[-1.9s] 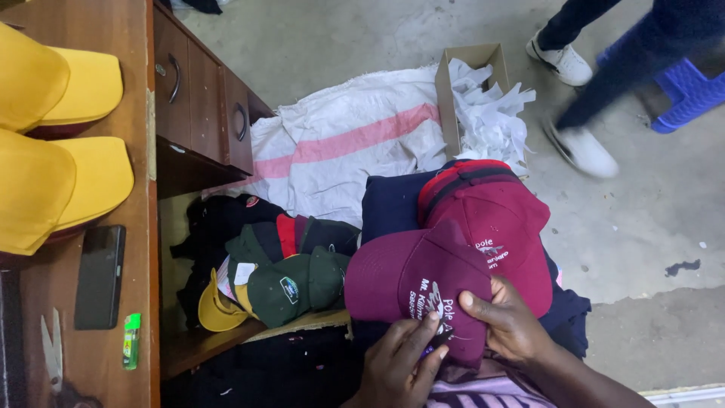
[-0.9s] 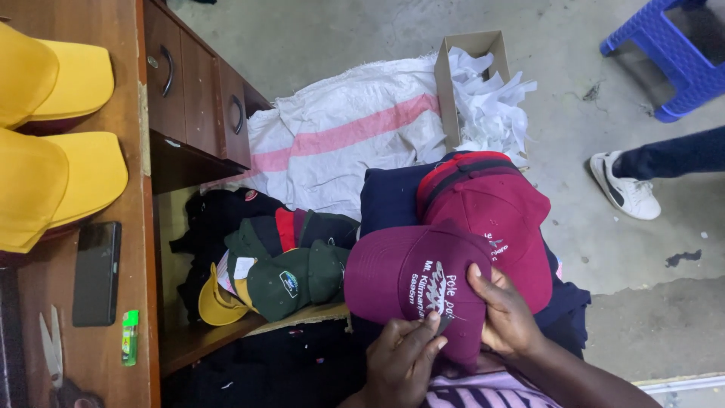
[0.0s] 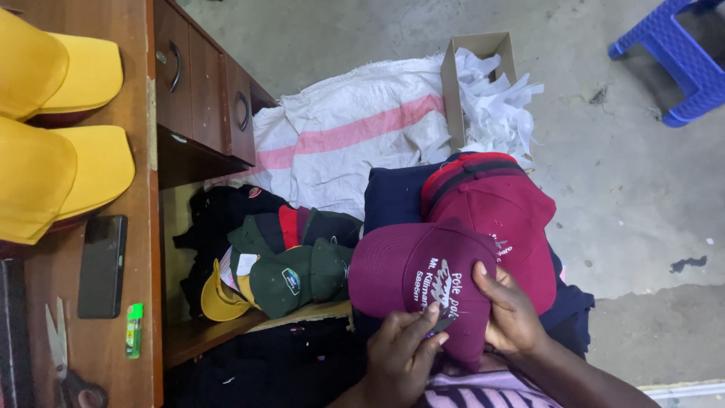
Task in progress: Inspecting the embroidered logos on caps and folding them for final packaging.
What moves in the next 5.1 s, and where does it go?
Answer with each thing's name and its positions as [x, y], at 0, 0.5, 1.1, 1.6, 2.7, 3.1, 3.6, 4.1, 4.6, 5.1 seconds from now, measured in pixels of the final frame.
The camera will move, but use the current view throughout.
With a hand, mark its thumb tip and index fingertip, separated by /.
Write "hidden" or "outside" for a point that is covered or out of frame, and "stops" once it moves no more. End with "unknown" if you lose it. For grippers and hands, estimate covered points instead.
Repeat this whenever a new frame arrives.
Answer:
maroon cap with white embroidered logo: [425, 283] [425, 288] [421, 294] [424, 293] [429, 299] stops
left hand: [442, 331]/[434, 308] [442, 337]/[439, 312] [442, 338]/[440, 312] [438, 333]/[435, 305] [449, 342]/[444, 313] stops
right hand: [475, 263]/[453, 260] [476, 261]/[445, 268] [467, 265]/[441, 268] [462, 316]/[446, 283] [464, 303]/[443, 286] [465, 303]/[441, 288] [464, 303]/[441, 287] [464, 302]/[442, 288] [462, 304]/[439, 292] [464, 308]/[443, 292]

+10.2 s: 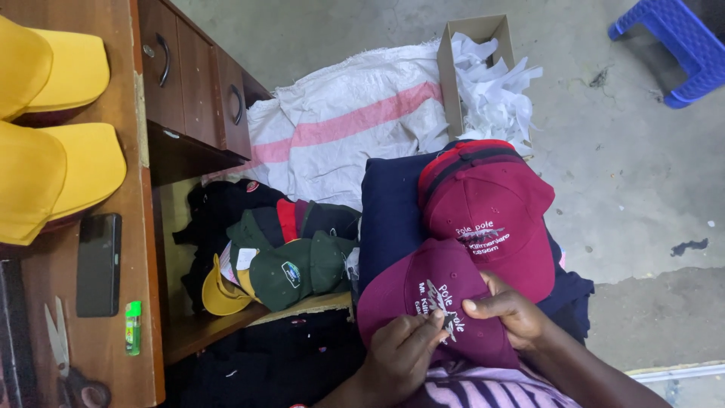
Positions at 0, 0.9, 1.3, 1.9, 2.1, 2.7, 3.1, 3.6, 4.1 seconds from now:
right hand: [464, 307]/[438, 293] [466, 308]/[436, 291] [465, 305]/[437, 289] [463, 296]/[438, 279] stops

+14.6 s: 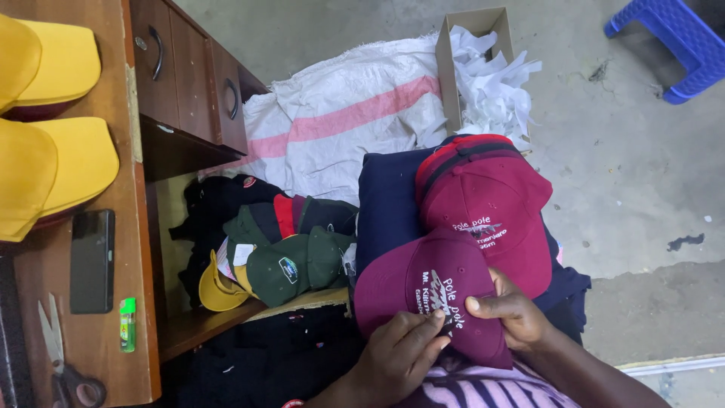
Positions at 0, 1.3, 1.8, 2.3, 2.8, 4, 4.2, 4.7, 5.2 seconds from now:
maroon cap with white embroidered logo: [429, 292] [429, 293] [429, 295] [428, 297] [423, 300] [405, 277] [373, 261] [436, 253] [419, 247]
small purple thread snips: [445, 330] [443, 329] [440, 328] [442, 329] [433, 337] [328, 331] [313, 335] hidden hidden
left hand: [445, 338]/[440, 313] [443, 340]/[438, 310] [439, 331]/[437, 311] [443, 336]/[438, 312] [435, 342]/[430, 319] [351, 313]/[347, 269] [348, 321]/[330, 278] [422, 338]/[437, 324] [377, 331]/[396, 320]
right hand: [466, 303]/[442, 285] [462, 301]/[439, 287] [459, 303]/[440, 288] [465, 304]/[439, 286] [464, 322]/[434, 301] [456, 296]/[453, 251] [433, 277]/[475, 222] [489, 234]/[449, 258] [528, 219]/[479, 208]

